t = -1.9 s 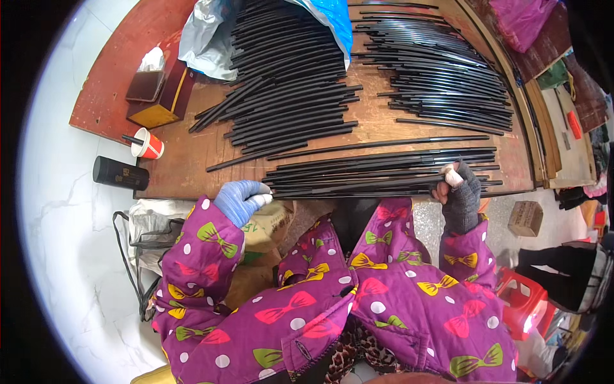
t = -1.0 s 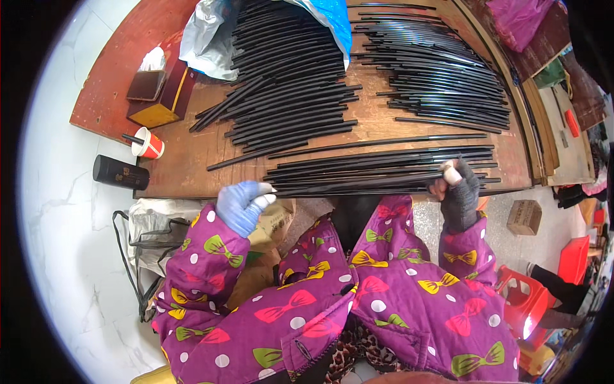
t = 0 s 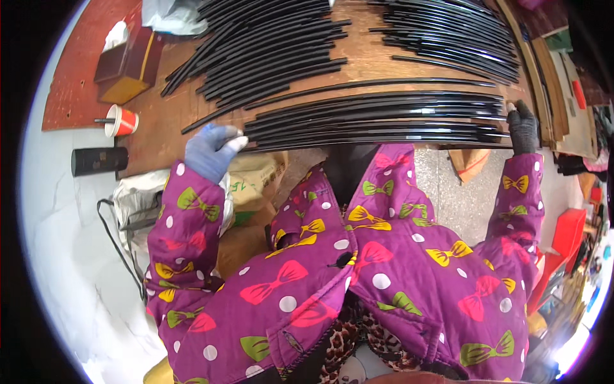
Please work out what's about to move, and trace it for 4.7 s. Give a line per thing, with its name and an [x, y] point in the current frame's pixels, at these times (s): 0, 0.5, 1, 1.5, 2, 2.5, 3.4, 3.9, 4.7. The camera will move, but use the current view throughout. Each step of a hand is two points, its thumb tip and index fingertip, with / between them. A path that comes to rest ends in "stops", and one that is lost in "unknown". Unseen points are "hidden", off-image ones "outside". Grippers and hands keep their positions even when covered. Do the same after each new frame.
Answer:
matte black tube: [233, 106] [244, 103] [255, 98] [276, 106] [302, 123] [292, 128] [296, 130] [297, 131] [291, 124]
thin glossy black rod: [446, 65] [437, 63] [417, 59] [366, 91] [385, 108] [403, 105] [403, 111] stops
left hand: [242, 139]/[238, 134] [226, 115]/[226, 100] [233, 116]/[229, 101] [248, 122]/[254, 113] [282, 138]/[283, 120] [258, 141]/[261, 127] [258, 140]/[257, 132] [265, 142]/[265, 137] [260, 137]/[262, 126]
right hand: [510, 104]/[510, 106] [453, 67]/[452, 60] [453, 68]/[446, 57] [423, 101]/[417, 89] [396, 107]/[389, 86] [475, 97]/[465, 88] [482, 96]/[469, 95] [495, 109]/[479, 99] [482, 104]/[474, 101]

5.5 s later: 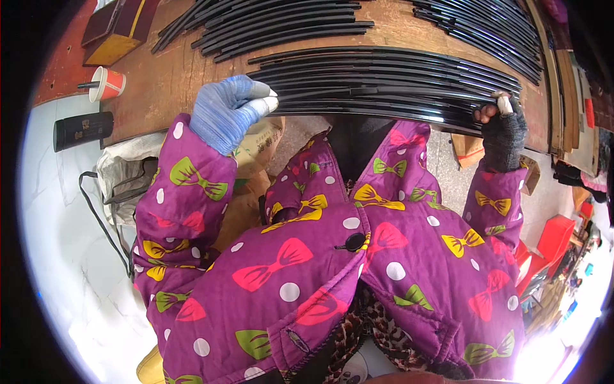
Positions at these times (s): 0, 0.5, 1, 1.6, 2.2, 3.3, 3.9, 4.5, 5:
matte black tube: [302, 95] [321, 92] [293, 100] hidden hidden hidden hidden hidden hidden
thin glossy black rod: [432, 94] [449, 96] [460, 106] hidden hidden hidden hidden hidden hidden
matte black tube: hidden [289, 38] [289, 38] [289, 38] [299, 41] [335, 76] [324, 86] [349, 98] [317, 97]
thin glossy black rod: hidden hidden hidden [480, 55] [470, 47] [443, 76] [448, 87] [430, 104] [473, 105]
left hand: [270, 103]/[272, 96] [269, 101]/[269, 91] [233, 102]/[234, 97] [249, 61]/[248, 50] [268, 52]/[265, 37] [286, 93]/[292, 77] [272, 105]/[278, 90] [308, 107]/[318, 90] [237, 105]/[244, 99]
right hand: [508, 103]/[499, 95] [525, 109]/[515, 99] [539, 123]/[535, 116] [502, 67]/[505, 65] [486, 56]/[481, 41] [464, 74]/[464, 54] [504, 92]/[495, 85] [424, 101]/[414, 93] [487, 92]/[479, 97]

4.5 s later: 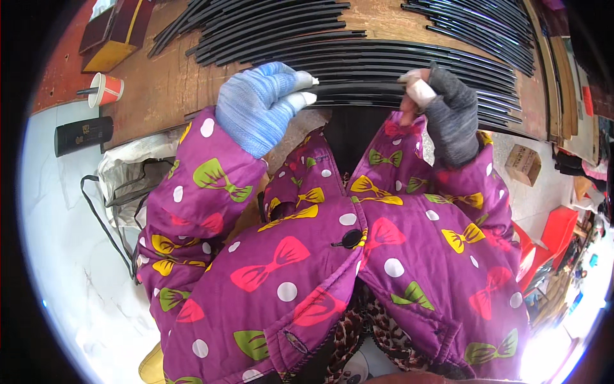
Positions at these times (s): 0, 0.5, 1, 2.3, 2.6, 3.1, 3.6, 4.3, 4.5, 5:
matte black tube: [341, 87] [312, 90] [321, 81] [326, 87] [322, 91] [301, 90] hidden hidden hidden hidden
thin glossy black rod: [422, 90] [468, 91] [468, 92] [468, 94] [466, 103] [467, 101] hidden hidden hidden hidden
matte black tube: hidden hidden hidden hidden hidden [304, 39] [307, 40] [310, 43] [311, 49] [319, 63]
thin glossy black rod: hidden hidden hidden hidden hidden [474, 45] [470, 46] [451, 38] [437, 59] [433, 73]
left hand: [301, 98]/[310, 80] [233, 100]/[240, 94] [233, 98]/[238, 85] [243, 101]/[248, 105] [244, 102]/[251, 100] [238, 91]/[239, 86] [265, 55]/[259, 44] [273, 61]/[267, 45] [268, 70]/[267, 56] [270, 83]/[273, 71]
right hand: [416, 87]/[406, 80] [481, 78]/[473, 83] [477, 78]/[467, 83] [497, 90]/[490, 92] [498, 95]/[490, 93] [534, 106]/[530, 100] [488, 54]/[492, 50] [481, 55]/[475, 40] [470, 79]/[466, 66] [461, 88]/[456, 73]

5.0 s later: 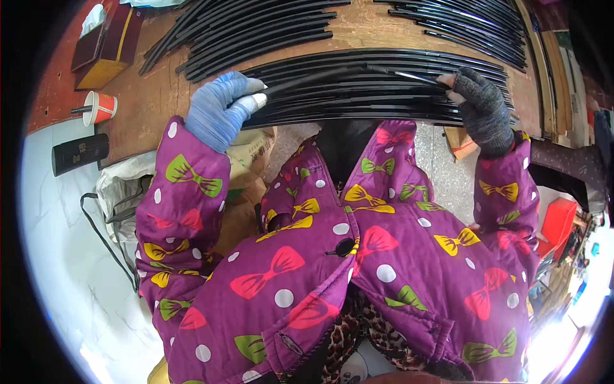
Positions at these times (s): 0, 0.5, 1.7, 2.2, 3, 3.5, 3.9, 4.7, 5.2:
matte black tube: [307, 78] [308, 86] [295, 105] [293, 106] hidden hidden hidden hidden hidden
thin glossy black rod: [422, 79] [422, 78] [419, 97] [449, 104] hidden hidden hidden hidden hidden
matte black tube: hidden hidden hidden [267, 47] [271, 48] [283, 54] [303, 65] [307, 81] [321, 95]
thin glossy black rod: hidden hidden hidden [475, 48] [462, 46] [434, 39] [407, 63] [437, 70] [415, 89]
left hand: [260, 101]/[262, 88] [258, 105]/[263, 89] [249, 116]/[252, 105] [220, 122]/[225, 112] [250, 66]/[249, 56] [254, 63]/[250, 51] [257, 83]/[262, 73] [259, 103]/[262, 88] [278, 111]/[284, 92]
right hand: [450, 94]/[444, 79] [458, 70]/[462, 44] [484, 95]/[470, 90] [530, 111]/[523, 105] [477, 50]/[476, 39] [463, 54]/[459, 41] [440, 82]/[436, 68] [506, 74]/[501, 65] [447, 91]/[430, 82]

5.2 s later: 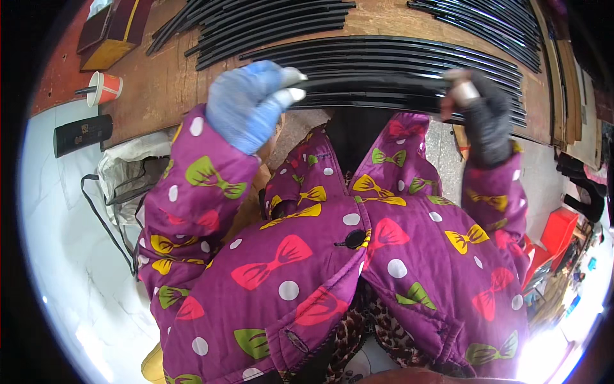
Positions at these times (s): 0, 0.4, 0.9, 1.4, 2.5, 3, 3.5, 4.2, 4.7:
matte black tube: [336, 81] [316, 82] [312, 84] [323, 80] hidden hidden hidden hidden hidden
thin glossy black rod: [432, 83] [432, 79] [441, 85] [457, 90] hidden hidden hidden hidden hidden
matte black tube: hidden hidden hidden hidden [285, 31] [295, 35] [317, 42] [314, 52] [317, 52]
thin glossy black rod: hidden hidden hidden hidden [474, 36] [462, 26] [429, 54] [424, 57] [425, 60]
left hand: [290, 95]/[297, 76] [265, 93]/[268, 81] [262, 92]/[265, 81] [266, 89]/[268, 79] [267, 47]/[263, 35] [268, 50]/[266, 35] [277, 60]/[283, 45] [276, 72]/[278, 57] [278, 70]/[279, 56]
right hand: [463, 88]/[447, 77] [512, 89]/[494, 75] [515, 100]/[501, 88] [516, 112]/[507, 95] [490, 47]/[491, 37] [488, 46]/[482, 27] [465, 75]/[459, 60] [465, 76]/[458, 62] [465, 79]/[457, 66]

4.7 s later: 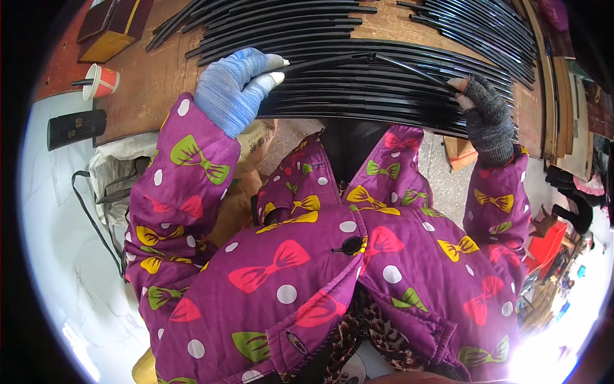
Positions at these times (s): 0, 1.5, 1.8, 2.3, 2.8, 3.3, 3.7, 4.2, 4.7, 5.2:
matte black tube: [319, 61] [343, 97] [310, 90] [311, 96] [308, 102] [311, 104] [311, 105] hidden hidden hidden
thin glossy black rod: [424, 75] [429, 107] [437, 97] [442, 104] [448, 111] [452, 116] [450, 121] hidden hidden hidden
matte black tube: hidden hidden hidden hidden hidden hidden hidden hidden [298, 32] [294, 45]
thin glossy black rod: hidden hidden hidden hidden hidden hidden hidden hidden [464, 36] [445, 33]
left hand: [279, 78]/[280, 63] [312, 100]/[320, 84] [254, 97]/[258, 86] [251, 111]/[256, 97] [240, 111]/[240, 105] [246, 107]/[248, 101] [254, 101]/[255, 94] [248, 95]/[247, 89] [255, 42]/[251, 22] [256, 64]/[251, 44]
right hand: [462, 96]/[455, 83] [433, 112]/[425, 100] [504, 114]/[490, 103] [496, 113]/[482, 103] [512, 125]/[505, 115] [519, 127]/[511, 114] [528, 128]/[520, 119] [532, 125]/[530, 124] [485, 47]/[484, 29] [482, 71]/[477, 55]

